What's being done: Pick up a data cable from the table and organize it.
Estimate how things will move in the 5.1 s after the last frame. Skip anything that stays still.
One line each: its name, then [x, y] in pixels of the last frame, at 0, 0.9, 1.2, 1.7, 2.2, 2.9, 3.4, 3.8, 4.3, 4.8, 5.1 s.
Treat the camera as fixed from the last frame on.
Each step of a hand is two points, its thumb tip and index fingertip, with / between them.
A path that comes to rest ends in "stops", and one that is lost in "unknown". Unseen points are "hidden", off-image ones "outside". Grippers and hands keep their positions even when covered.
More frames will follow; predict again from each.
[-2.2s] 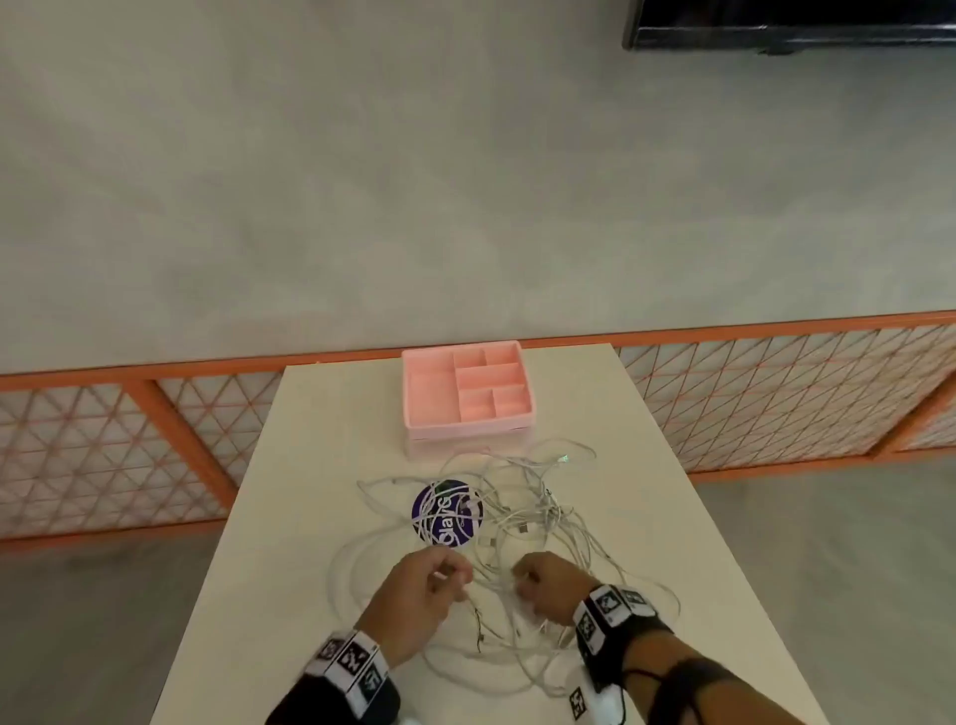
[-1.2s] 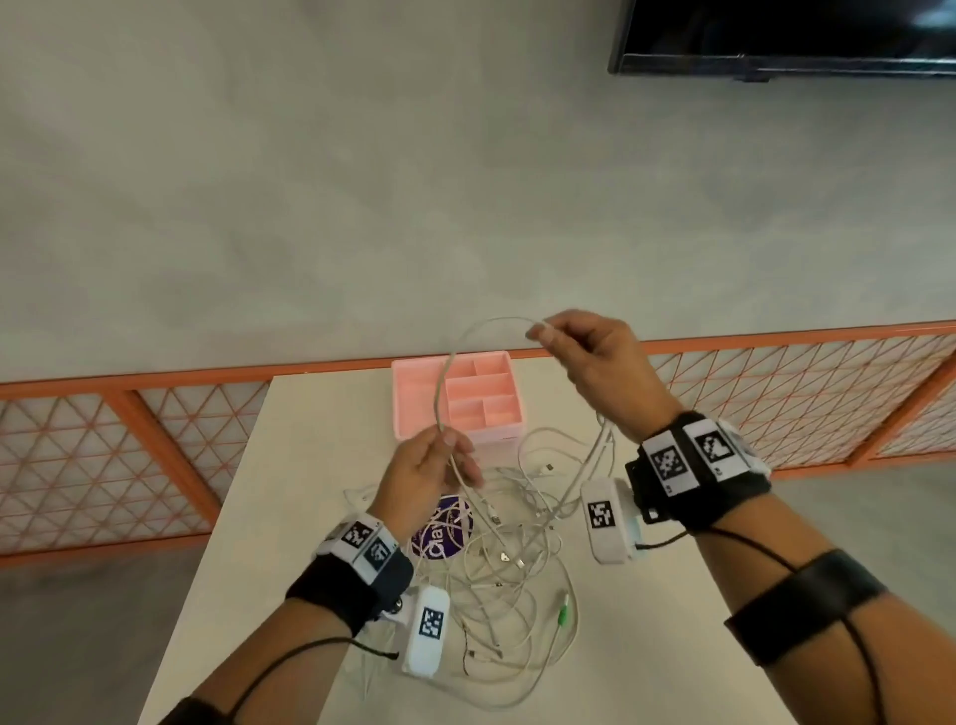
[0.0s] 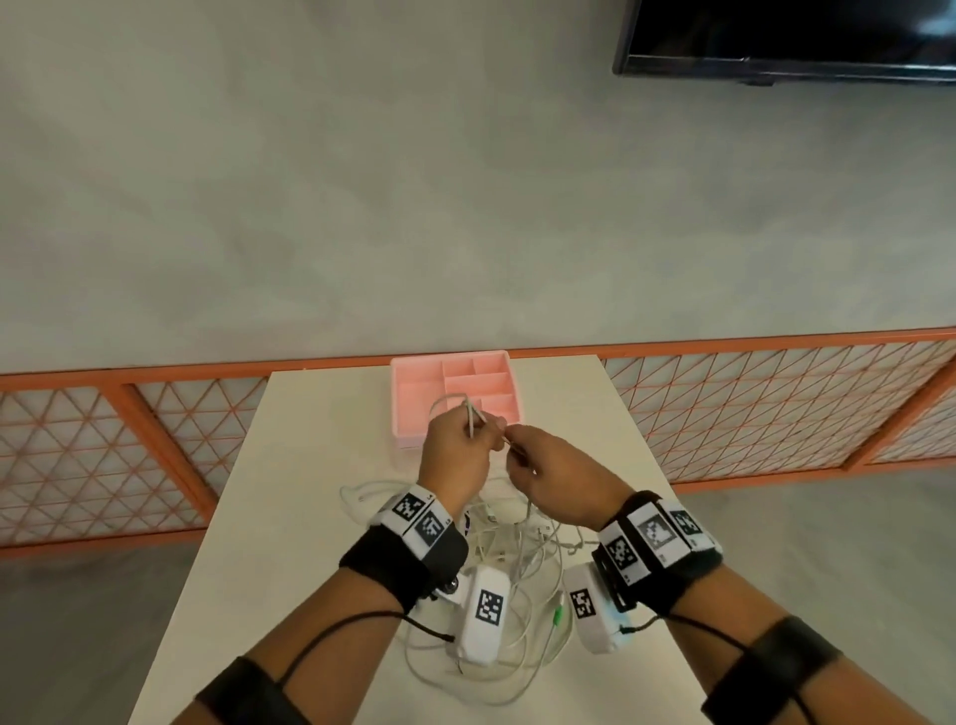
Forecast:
tangled white data cables: [515, 553] [491, 556] [491, 555] [483, 558] [500, 547] [501, 560] [496, 560] [487, 559] [488, 561] [490, 560] [488, 572]
left hand: [497, 415]/[498, 432] [377, 356]/[382, 363] [419, 368]/[421, 377] [395, 368]/[398, 377] [419, 408]/[440, 432] [478, 451]/[497, 477] [448, 463]/[463, 474] [430, 437]/[434, 439] [415, 401]/[419, 412] [442, 434]/[454, 453] [437, 419]/[434, 427]
right hand: [517, 462]/[494, 451] [615, 547]/[610, 488] [495, 501]/[487, 475] [495, 484]/[469, 453] [558, 327]/[552, 331] [527, 359]/[525, 371] [534, 399]/[553, 420] [486, 437]/[481, 464] [478, 440]/[476, 474] [497, 427]/[495, 457] [450, 489]/[455, 517]

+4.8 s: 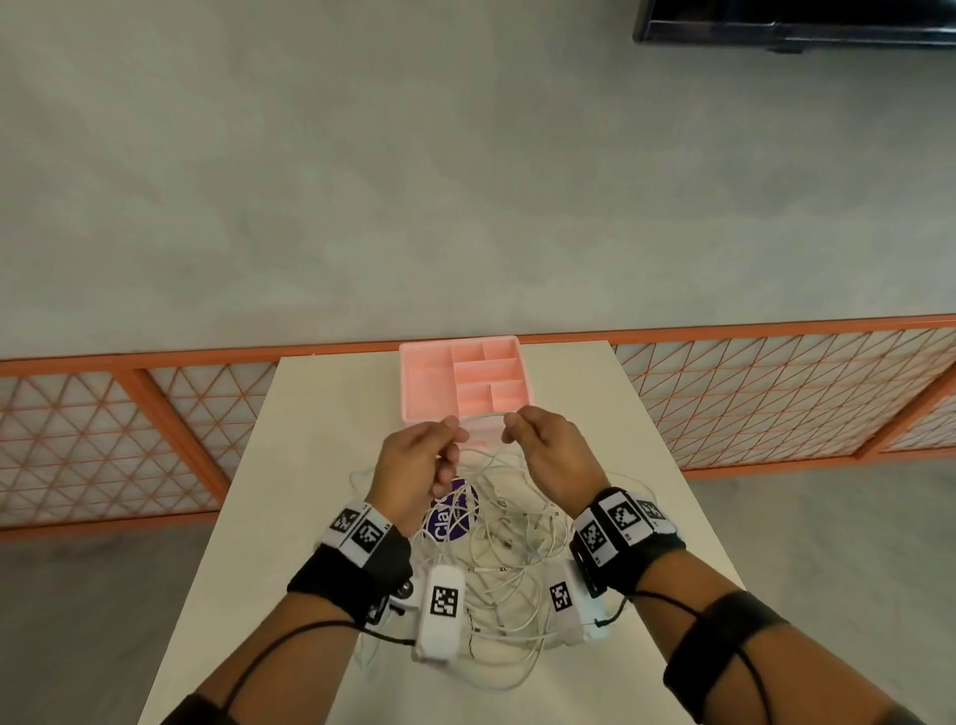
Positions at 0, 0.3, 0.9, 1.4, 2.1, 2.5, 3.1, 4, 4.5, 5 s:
tangled white data cables: [500, 546] [498, 557] [507, 538] [520, 540] [524, 539] [515, 549] [498, 546] [510, 551] [500, 550] [503, 540]
left hand: [452, 419]/[464, 439] [447, 404]/[444, 412] [307, 370]/[318, 365] [342, 392]/[357, 382] [394, 412]/[412, 405] [457, 421]/[472, 422] [355, 428]/[373, 421] [371, 460]/[387, 467] [403, 490]/[417, 494] [427, 470]/[440, 478]
right hand: [508, 412]/[505, 442] [460, 474]/[466, 502] [615, 461]/[609, 477] [704, 317]/[684, 294] [741, 392]/[755, 362] [520, 454]/[516, 460] [535, 520]/[537, 540] [714, 583]/[717, 579] [567, 573]/[563, 563] [539, 442]/[542, 460]

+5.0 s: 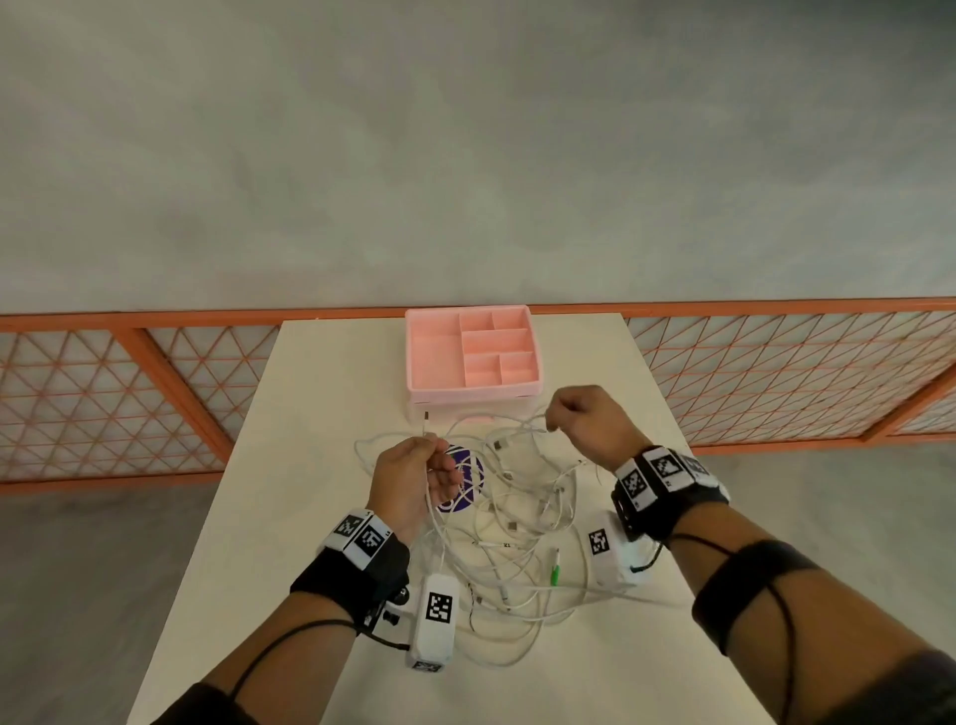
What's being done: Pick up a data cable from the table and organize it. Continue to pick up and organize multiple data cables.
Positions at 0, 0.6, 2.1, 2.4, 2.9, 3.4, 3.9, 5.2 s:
tangled white data cables: [511, 516] [483, 535] [508, 522] [497, 530] [498, 517] stops
left hand: [433, 441]/[447, 450] [425, 422]/[445, 421] [494, 416]/[498, 422] [434, 382]/[436, 386] [359, 361]/[360, 364] [475, 410]/[487, 423] [447, 390]/[451, 395] [471, 442]/[472, 432]
right hand: [551, 417]/[554, 435] [448, 473]/[452, 484] [516, 339]/[505, 359] [498, 471]/[508, 487] [577, 425]/[566, 446] [500, 322]/[475, 347] [504, 375]/[502, 361] [514, 355]/[500, 366]

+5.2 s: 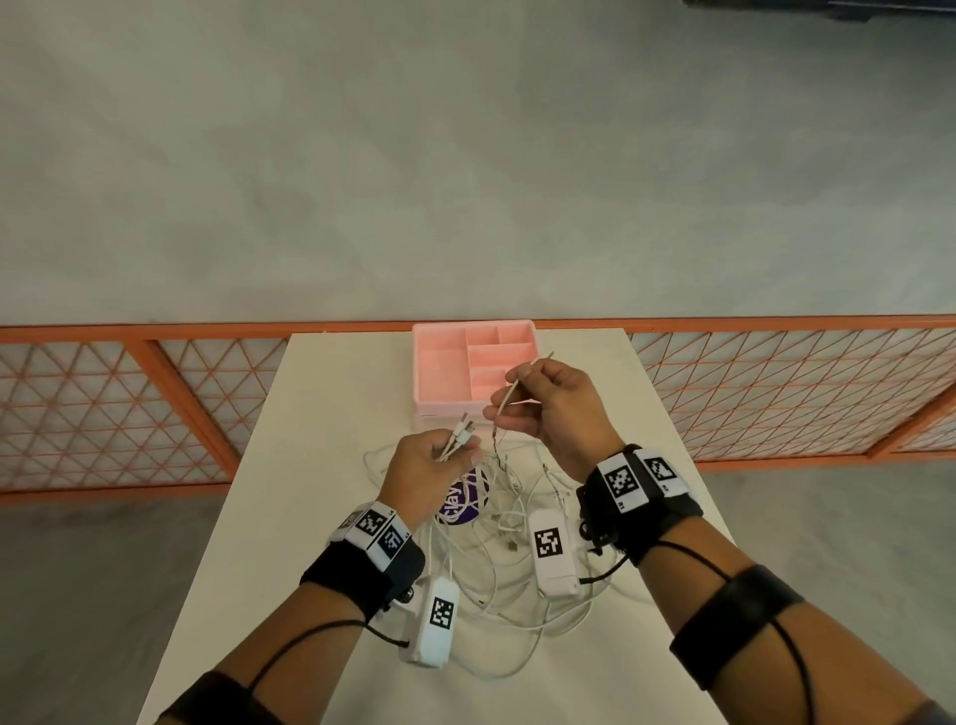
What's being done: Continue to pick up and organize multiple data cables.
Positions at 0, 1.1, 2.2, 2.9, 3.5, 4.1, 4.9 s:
tangled white data cables: [500, 531] [504, 531] [519, 539] [511, 531] [505, 526] [514, 519] [513, 526]
left hand: [478, 454]/[480, 444] [466, 424]/[475, 435] [518, 451]/[521, 458] [491, 432]/[493, 437] [498, 480]/[485, 487] [468, 450]/[462, 456] [450, 420]/[459, 444]
right hand: [521, 369]/[508, 380] [509, 419]/[500, 431] [554, 305]/[541, 314] [509, 411]/[506, 414] [539, 320]/[539, 324] [672, 252]/[644, 273] [627, 316]/[624, 321]

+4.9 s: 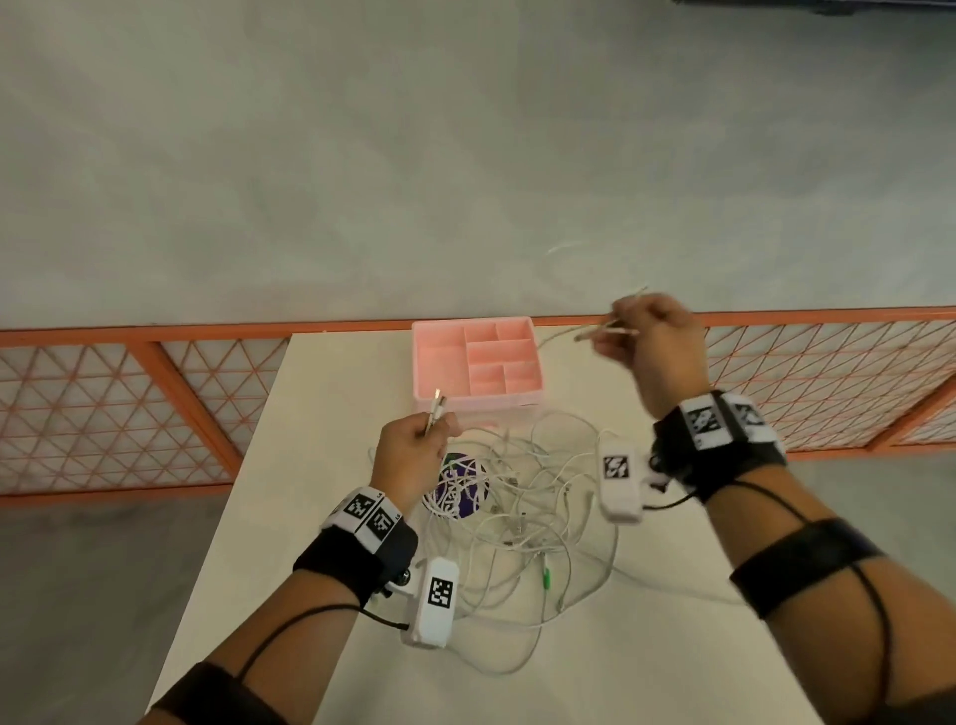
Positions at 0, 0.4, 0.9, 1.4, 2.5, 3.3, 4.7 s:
tangled white data cables: [511, 516] [516, 519] [537, 518] [527, 515] [517, 512] [518, 520] [544, 510]
left hand: [448, 414]/[458, 437] [392, 384]/[408, 411] [455, 327]/[480, 357] [374, 262]/[407, 287] [305, 283]/[338, 302] [311, 284]/[344, 304] [532, 476]/[527, 476]
right hand: [621, 309]/[618, 313] [852, 298]/[848, 299] [687, 418]/[685, 420] [527, 403]/[563, 429] [651, 515]/[648, 521] [599, 545]/[607, 547] [599, 411]/[609, 400]

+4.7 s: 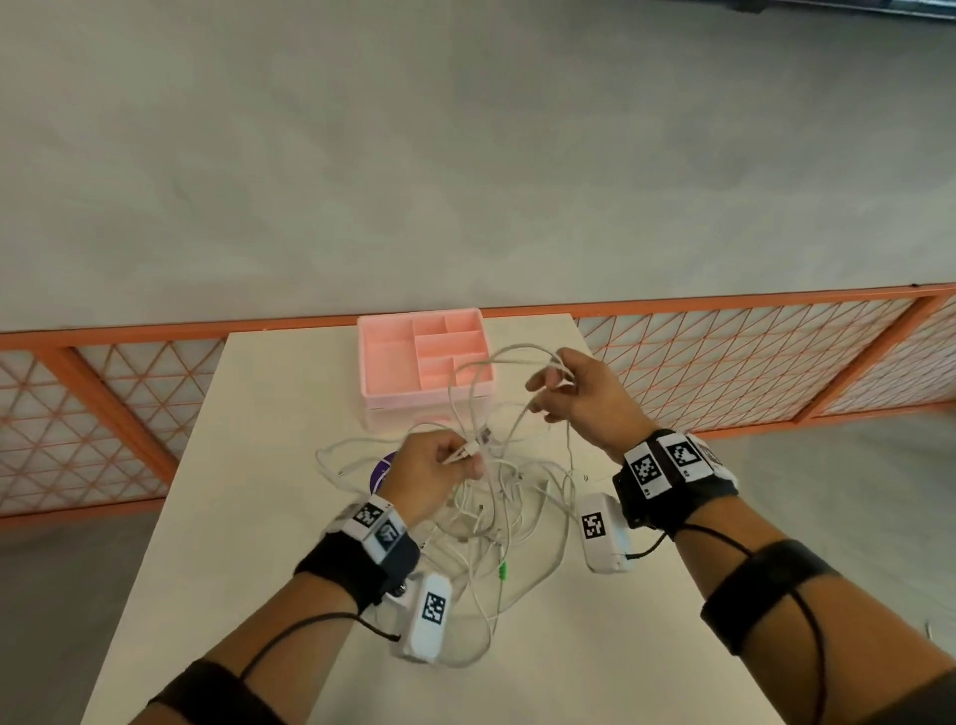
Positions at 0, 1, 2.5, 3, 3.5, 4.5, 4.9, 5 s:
tangled white data cables: [493, 501] [455, 511] [475, 512] [476, 521] [479, 524] [465, 519] [473, 532] [477, 533]
left hand: [481, 468]/[476, 468] [326, 425]/[319, 444] [472, 364]/[473, 339] [383, 372]/[397, 399] [370, 356]/[374, 390] [304, 394]/[318, 412] [413, 471]/[439, 475] [428, 470]/[454, 479]
right hand: [543, 400]/[552, 388] [540, 374]/[540, 392] [492, 354]/[492, 362] [690, 278]/[666, 279] [651, 467]/[633, 450] [702, 455]/[690, 462] [576, 479]/[553, 466] [497, 449]/[486, 432]

